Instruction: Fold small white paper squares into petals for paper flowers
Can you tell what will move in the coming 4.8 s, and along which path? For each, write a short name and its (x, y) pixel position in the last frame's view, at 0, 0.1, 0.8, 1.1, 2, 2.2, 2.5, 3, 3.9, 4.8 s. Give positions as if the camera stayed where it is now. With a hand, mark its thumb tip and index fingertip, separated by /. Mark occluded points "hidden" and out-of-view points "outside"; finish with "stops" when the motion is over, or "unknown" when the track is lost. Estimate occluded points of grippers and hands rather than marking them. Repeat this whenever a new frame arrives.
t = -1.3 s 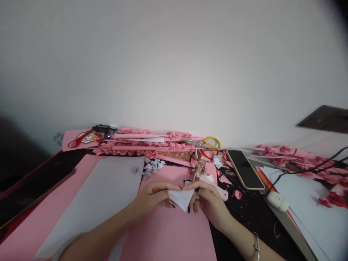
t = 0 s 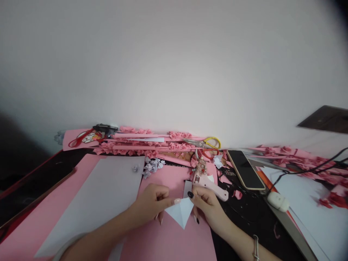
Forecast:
small white paper square: (181, 212) (181, 212) (183, 214) (182, 230) (179, 196) (184, 205) (187, 206) (184, 206) (183, 197) (181, 196)
left hand: (178, 200)/(160, 204) (177, 198)/(161, 205) (178, 205)/(164, 214) (183, 225)/(162, 223) (173, 186)/(163, 203) (177, 198)/(167, 210) (181, 218)/(183, 195) (178, 199)/(175, 207) (180, 195)/(180, 192) (177, 193)/(181, 188)
right hand: (190, 193)/(196, 208) (189, 194)/(195, 207) (181, 215)/(181, 213) (180, 220)/(182, 222) (193, 194)/(192, 196) (186, 204)/(190, 206) (187, 200)/(192, 211) (187, 205)/(193, 216) (187, 198)/(185, 190) (186, 194)/(179, 188)

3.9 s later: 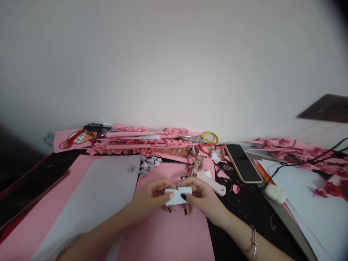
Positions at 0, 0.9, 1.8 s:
left hand: (175, 194)/(176, 190) (173, 192)/(177, 185) (174, 197)/(171, 204)
right hand: (183, 196)/(181, 188) (181, 192)/(175, 186) (180, 195)/(177, 197)

